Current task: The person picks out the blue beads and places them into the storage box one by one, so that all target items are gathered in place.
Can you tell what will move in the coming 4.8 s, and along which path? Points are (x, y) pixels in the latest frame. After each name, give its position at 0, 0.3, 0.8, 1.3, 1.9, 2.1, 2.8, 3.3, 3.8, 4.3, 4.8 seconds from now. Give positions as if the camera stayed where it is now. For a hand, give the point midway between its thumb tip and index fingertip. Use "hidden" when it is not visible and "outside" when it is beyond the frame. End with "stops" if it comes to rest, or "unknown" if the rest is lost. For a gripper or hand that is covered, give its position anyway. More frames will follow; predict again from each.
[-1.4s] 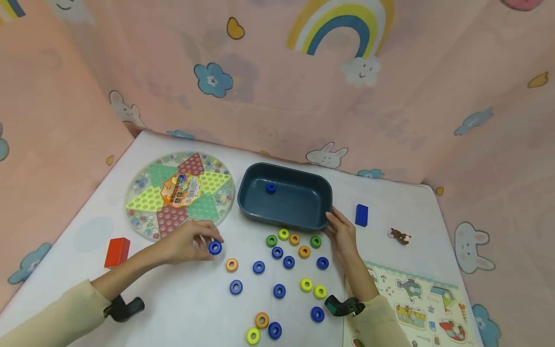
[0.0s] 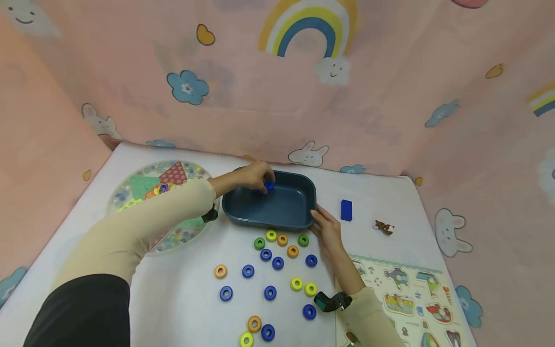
blue ring bead: (248, 271) (248, 271) (248, 271) (248, 271) (247, 278) (246, 277) (254, 228) (274, 194) (284, 200) stops
left hand: (271, 189) (271, 193) (261, 194) (246, 239) (250, 281) (249, 279) (257, 232) (277, 197) (286, 202) (287, 197) (256, 236)

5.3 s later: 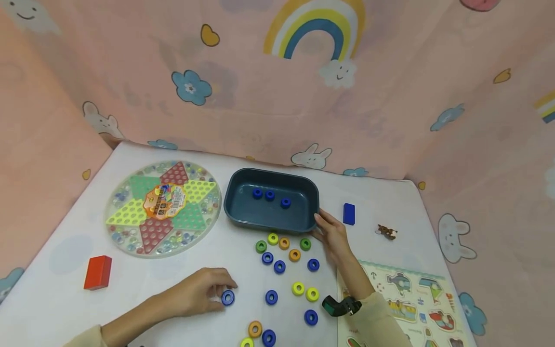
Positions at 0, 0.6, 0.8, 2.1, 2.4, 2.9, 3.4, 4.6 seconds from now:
blue ring bead: (227, 298) (234, 285) (244, 261) (266, 206) stops
blue ring bead: (267, 258) (267, 258) (267, 258) (267, 258) (267, 258) (267, 258) (267, 261) (270, 207)
left hand: (231, 302) (238, 289) (247, 265) (268, 207) (269, 202) (270, 227) (272, 266) (273, 209)

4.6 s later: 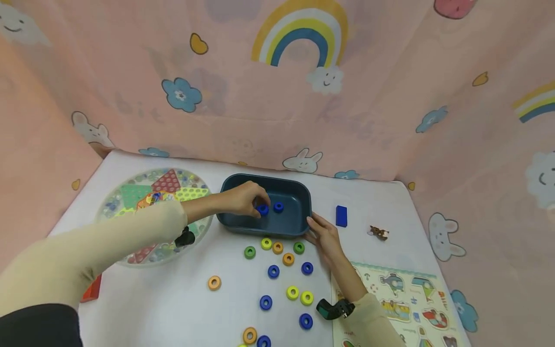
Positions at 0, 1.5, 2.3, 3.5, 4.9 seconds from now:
blue ring bead: (273, 272) (273, 272) (274, 271) (277, 210) (276, 196)
left hand: (266, 213) (274, 229) (280, 276) (279, 214) (275, 196)

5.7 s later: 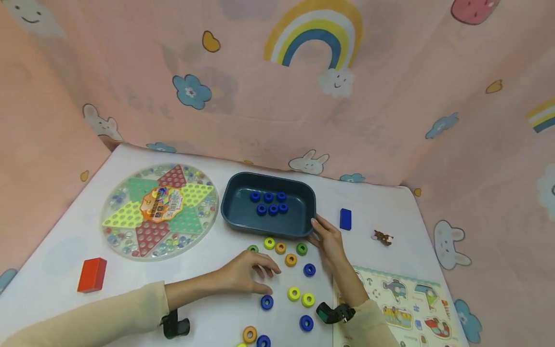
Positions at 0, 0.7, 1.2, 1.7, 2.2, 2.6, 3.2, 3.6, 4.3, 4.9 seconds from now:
blue ring bead: (267, 303) (267, 304) (273, 262) (285, 210) (295, 207) stops
blue ring bead: (264, 342) (264, 342) (264, 342) (264, 342) (264, 342) (264, 342) (264, 342) (264, 342) (268, 338) (272, 252)
left hand: (278, 284) (271, 309) (277, 266) (288, 213) (298, 210) (294, 207) (292, 263) (279, 323) (273, 342) (274, 255)

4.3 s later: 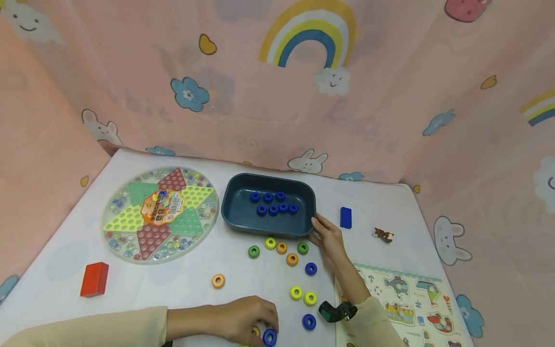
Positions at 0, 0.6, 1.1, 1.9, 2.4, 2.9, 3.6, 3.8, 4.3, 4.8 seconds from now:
blue ring bead: (270, 337) (272, 252) (270, 205) (269, 226) stops
blue ring bead: (310, 269) (310, 269) (310, 269) (310, 269) (310, 269) (310, 269) (308, 272) (308, 274) (310, 237) (269, 200)
left hand: (274, 341) (274, 256) (271, 208) (275, 210) (246, 177) (229, 192) stops
right hand: (315, 216) (314, 216) (314, 217) (313, 216) (314, 216) (317, 217) (311, 276) (307, 277) (309, 239) (269, 204)

